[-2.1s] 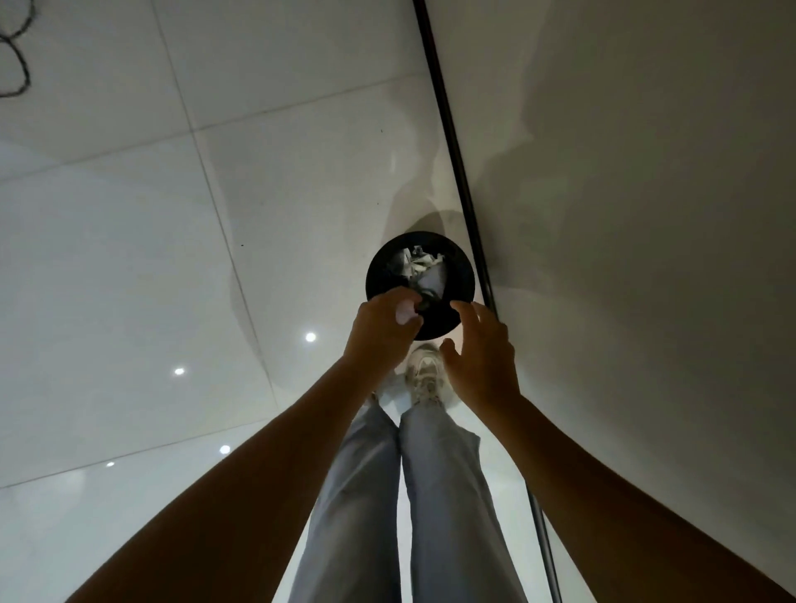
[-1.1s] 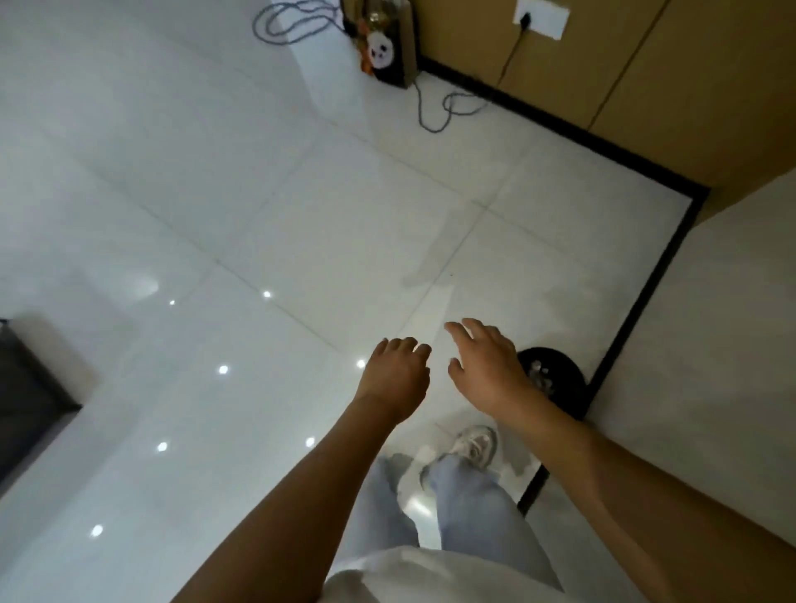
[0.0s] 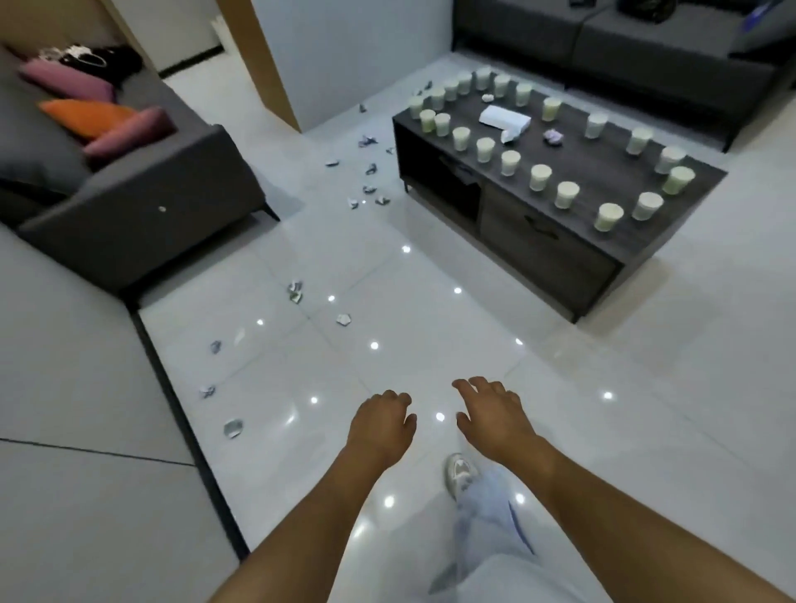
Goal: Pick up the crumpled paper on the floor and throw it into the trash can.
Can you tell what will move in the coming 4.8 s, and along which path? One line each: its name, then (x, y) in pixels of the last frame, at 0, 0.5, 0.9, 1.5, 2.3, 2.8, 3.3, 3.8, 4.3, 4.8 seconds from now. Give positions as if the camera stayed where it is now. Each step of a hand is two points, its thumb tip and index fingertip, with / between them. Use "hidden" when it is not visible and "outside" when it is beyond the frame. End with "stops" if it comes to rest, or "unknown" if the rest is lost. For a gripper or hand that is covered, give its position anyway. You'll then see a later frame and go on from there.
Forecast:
crumpled light blue paper cup: (233, 429) (233, 429) (233, 429) (233, 429) (233, 429) (233, 430) (223, 414) (214, 407) (215, 413) (206, 406)
left hand: (413, 408)/(408, 396) (311, 339)/(306, 337) (212, 327)/(210, 329) (152, 338)/(152, 345) (202, 413)/(203, 418) (217, 439)/(216, 442) (222, 417)/(213, 416) (215, 406)/(213, 409) (216, 412)/(213, 413) (207, 406)/(204, 407)
right hand: (460, 407)/(455, 377) (357, 311)/(347, 296) (245, 301)/(237, 291) (175, 301)/(165, 301) (223, 383)/(211, 386) (236, 425)/(220, 432) (228, 411)/(219, 413) (222, 403)/(205, 401) (214, 395)/(200, 397) (214, 383)/(211, 385)

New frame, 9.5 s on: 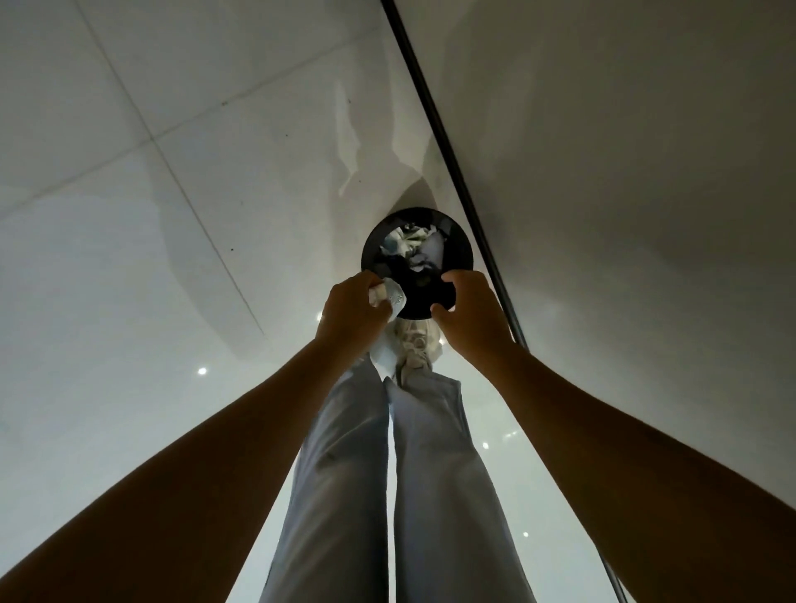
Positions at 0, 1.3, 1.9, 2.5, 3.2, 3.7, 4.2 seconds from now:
left hand: (383, 299)/(377, 285) (590, 545)/(590, 464) outside outside outside outside outside
right hand: (433, 301)/(444, 271) outside/(682, 556) outside outside outside outside outside

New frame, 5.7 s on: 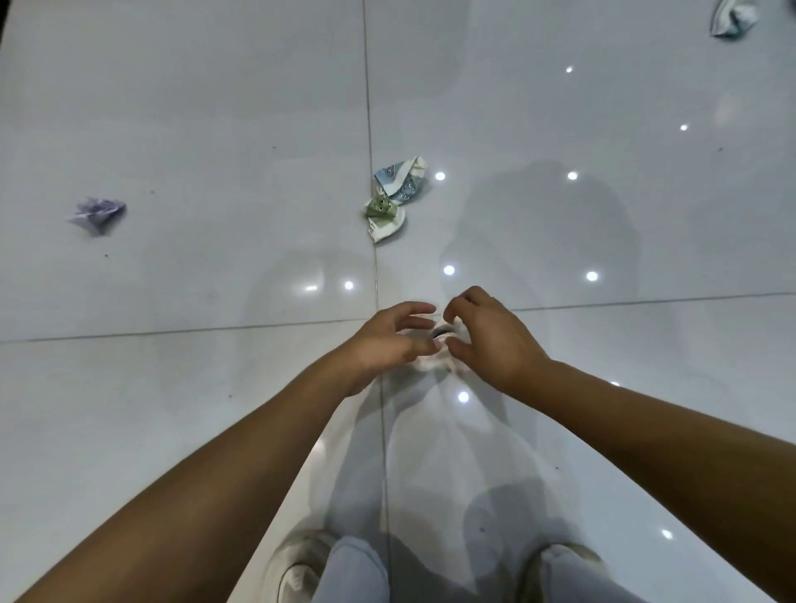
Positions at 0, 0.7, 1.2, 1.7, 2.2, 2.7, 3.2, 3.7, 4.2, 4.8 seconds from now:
crumpled white paper cup: (442, 334) (345, 270) (324, 289) (330, 282) hidden hidden hidden hidden hidden hidden
crumpled green paper cup: (383, 218) (383, 218) (372, 229) (381, 269) hidden hidden hidden hidden hidden hidden
left hand: (440, 346)/(440, 309) (335, 278)/(335, 257) (316, 295)/(316, 275) (320, 288)/(320, 268) unknown
right hand: (447, 334)/(443, 315) (392, 235)/(389, 206) (388, 240)/(365, 208) (396, 272)/(371, 238) unknown

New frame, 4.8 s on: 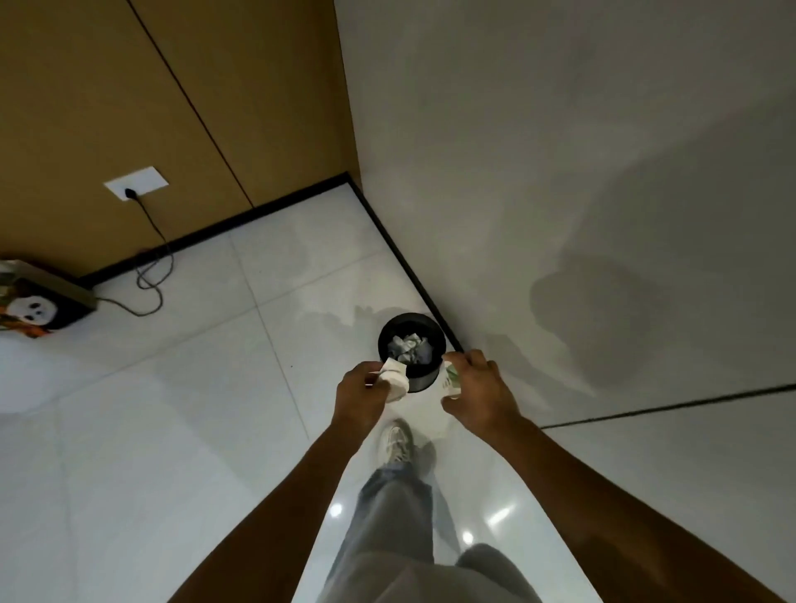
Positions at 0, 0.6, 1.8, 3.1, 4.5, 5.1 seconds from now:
crumpled white paper cup: (393, 379) (384, 331) hidden hidden hidden hidden
crumpled green paper cup: (451, 378) (418, 311) hidden hidden hidden hidden
left hand: (385, 384)/(388, 369) (377, 330)/(377, 324) (428, 299)/(431, 293) outside unknown
right hand: (446, 396)/(445, 350) (415, 317)/(416, 291) (443, 310)/(448, 290) outside unknown

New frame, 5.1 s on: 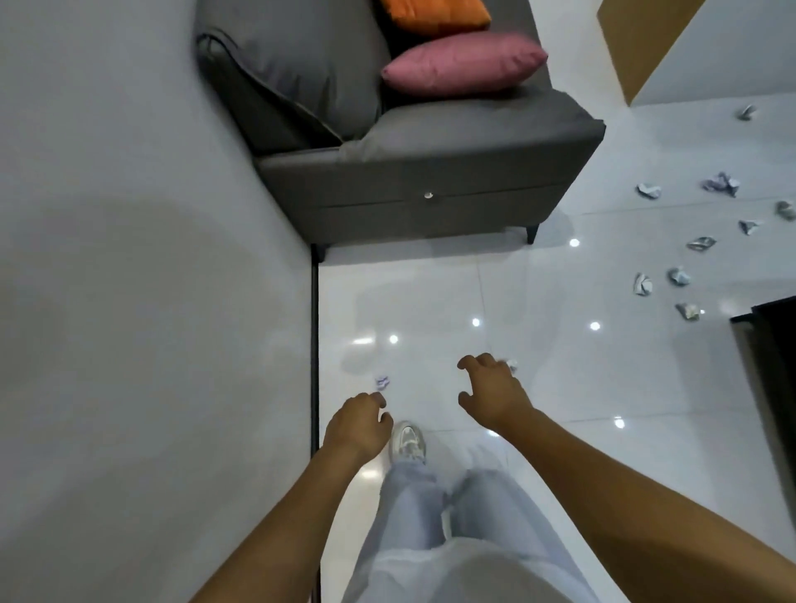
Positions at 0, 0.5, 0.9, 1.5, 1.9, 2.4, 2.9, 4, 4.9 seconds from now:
crumpled purple paper: (382, 382) (382, 382) (382, 382) (378, 371) (391, 344) (439, 334) (463, 337) (451, 328) outside
crumpled blue and white paper cup: (511, 366) (511, 366) (511, 366) (511, 366) (509, 366) (506, 367) (503, 369) hidden outside
left hand: (385, 406)/(383, 396) (369, 405)/(367, 402) (362, 403)/(360, 399) (371, 371)/(368, 365) (397, 349)/(394, 338) (441, 334)/(441, 329) (464, 335)/(466, 331) (455, 323)/(457, 318) outside
right hand: (465, 390)/(463, 360) (403, 381)/(399, 362) (386, 385)/(381, 370) (379, 374)/(370, 365) (392, 352)/(385, 331) (459, 342)/(467, 324) (497, 376)/(506, 361) (479, 328)/(482, 305) outside

